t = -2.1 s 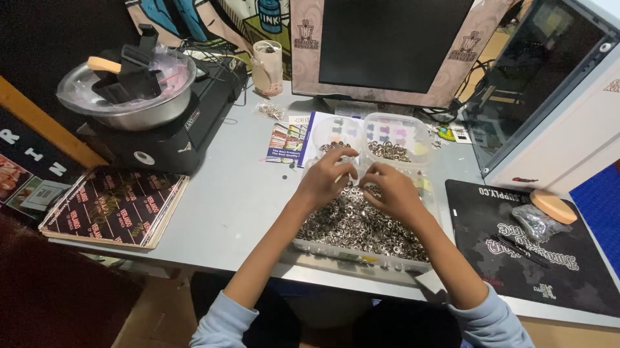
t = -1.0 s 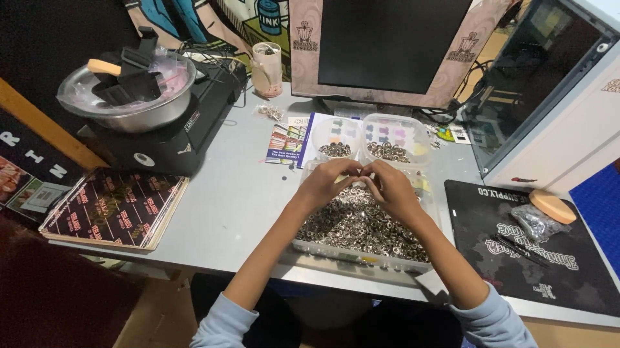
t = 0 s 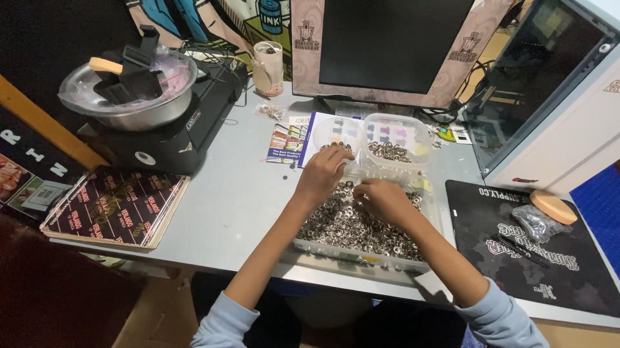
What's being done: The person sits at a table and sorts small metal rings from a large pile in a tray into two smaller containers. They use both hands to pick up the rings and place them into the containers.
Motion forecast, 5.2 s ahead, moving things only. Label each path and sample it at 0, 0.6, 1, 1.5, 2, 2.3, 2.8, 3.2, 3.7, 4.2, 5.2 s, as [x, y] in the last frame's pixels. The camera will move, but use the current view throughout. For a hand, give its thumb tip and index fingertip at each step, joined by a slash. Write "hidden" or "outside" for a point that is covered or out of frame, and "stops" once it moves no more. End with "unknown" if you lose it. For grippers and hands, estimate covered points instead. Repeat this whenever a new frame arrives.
small metal ring: hidden [359, 175] [341, 145] hidden hidden hidden hidden hidden hidden hidden hidden
small metal ring: hidden hidden hidden hidden [361, 179] [349, 164] hidden hidden hidden hidden hidden
left hand: [344, 165]/[353, 159] [355, 184]/[363, 169] [335, 164]/[343, 148] [344, 169]/[354, 162] [358, 183]/[362, 175] [346, 169]/[352, 165] [338, 166]/[349, 153] [348, 171]/[356, 165] [360, 185]/[362, 177] [342, 164]/[349, 142] [350, 172]/[355, 160]
right hand: [361, 201]/[357, 199] [361, 181]/[361, 173] [367, 205]/[360, 200] [366, 208]/[363, 203] [367, 186]/[366, 177] [367, 187]/[365, 179] [385, 206]/[390, 201] [378, 193]/[369, 184] [371, 185]/[367, 176] [365, 201]/[357, 198] [365, 195]/[360, 191]

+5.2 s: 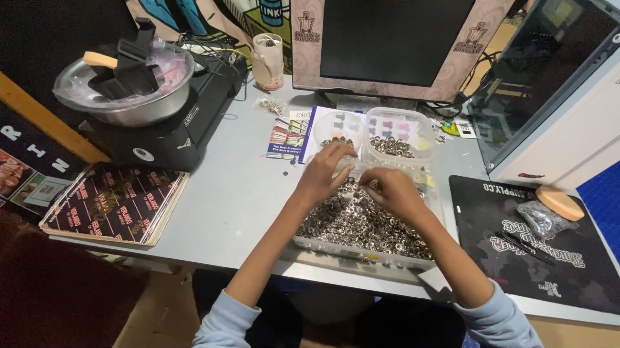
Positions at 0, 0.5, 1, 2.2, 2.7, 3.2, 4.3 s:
small metal ring: [361, 185] [360, 174] [351, 159] hidden hidden hidden hidden
left hand: [351, 168]/[356, 156] [355, 178]/[358, 173] [352, 162]/[349, 160] [334, 190]/[339, 189] [337, 210]/[336, 198] [346, 188]/[350, 179] [329, 145]/[336, 136]
right hand: [366, 191]/[361, 187] [367, 176]/[364, 171] [367, 180]/[365, 175] [404, 153]/[397, 144] [361, 212]/[358, 204] [359, 175]/[356, 170] [357, 197]/[350, 191]

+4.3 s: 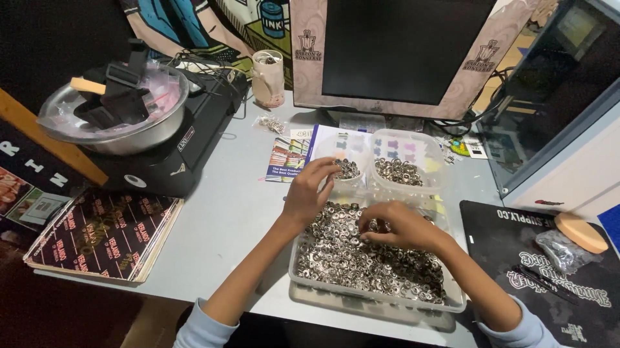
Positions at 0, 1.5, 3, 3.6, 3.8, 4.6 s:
small metal ring: hidden hidden hidden [368, 212] [378, 197] hidden
left hand: [333, 179]/[340, 170] [360, 212]/[361, 206] [361, 218]/[369, 209] [362, 217]/[362, 212] [363, 221]/[370, 198] [341, 229]/[350, 223]
right hand: [364, 238]/[356, 230] [372, 216]/[372, 207] [377, 248]/[373, 235] [369, 217]/[368, 211] [379, 202]/[378, 198] [374, 241]/[379, 235]

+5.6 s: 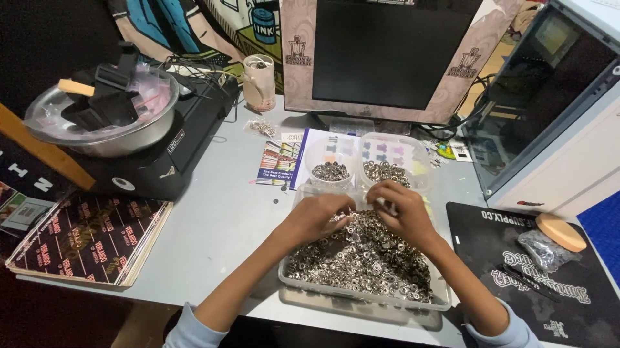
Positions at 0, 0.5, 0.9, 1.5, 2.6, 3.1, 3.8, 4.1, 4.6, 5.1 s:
small metal ring: hidden hidden hidden [358, 212] [342, 183] hidden hidden hidden hidden hidden
left hand: [348, 222]/[352, 209] [345, 230]/[346, 225] [347, 230]/[348, 223] [352, 218]/[357, 208] [335, 189]/[342, 183] [341, 191]/[348, 170] [329, 225]/[332, 219] [329, 232]/[332, 225] [331, 225]/[337, 212] [341, 225]/[345, 212]
right hand: [372, 206]/[368, 203] [384, 221]/[386, 216] [367, 262]/[361, 246] [363, 219]/[354, 223] [364, 217]/[361, 215] [367, 240]/[364, 234] [377, 193]/[378, 188] [390, 184]/[409, 157] [369, 244]/[359, 234] [366, 216]/[360, 209]

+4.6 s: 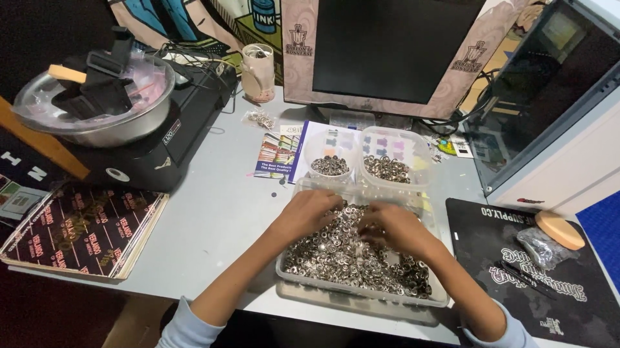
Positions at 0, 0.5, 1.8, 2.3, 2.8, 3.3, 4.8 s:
small metal ring: hidden [358, 207] [357, 209] [340, 184] hidden hidden hidden
left hand: [330, 221]/[336, 208] [340, 221]/[345, 208] [351, 215]/[350, 209] [337, 189]/[343, 186] [333, 184]/[342, 167] [351, 206]/[355, 200] [351, 214]/[357, 206]
right hand: [368, 241]/[358, 230] [366, 212]/[360, 205] [363, 216]/[359, 207] [364, 215]/[361, 207] [360, 213]/[354, 202] [362, 223]/[353, 201] [368, 224]/[358, 218]

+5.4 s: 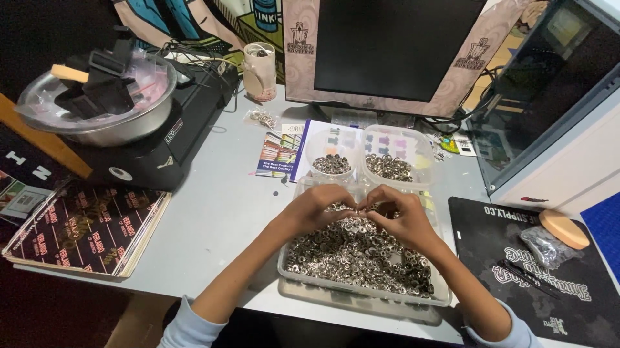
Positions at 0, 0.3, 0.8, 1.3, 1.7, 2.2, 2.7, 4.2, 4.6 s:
small metal ring: [359, 211] [342, 187] hidden hidden hidden hidden hidden hidden hidden
small metal ring: hidden hidden hidden [356, 211] [334, 176] hidden hidden hidden hidden
left hand: [352, 216]/[352, 209] [340, 193]/[339, 191] [342, 191]/[350, 173] [349, 216]/[355, 210] [331, 181]/[337, 177] [342, 197]/[351, 193] [344, 203]/[350, 202] [339, 189]/[347, 182] [353, 212]/[356, 201]
right hand: [365, 217]/[366, 207] [371, 226]/[359, 221] [370, 237]/[362, 232] [360, 217]/[355, 211] [358, 252]/[347, 248] [365, 255]/[355, 245] [361, 243]/[356, 237] [405, 241]/[396, 238] [372, 214]/[365, 213]

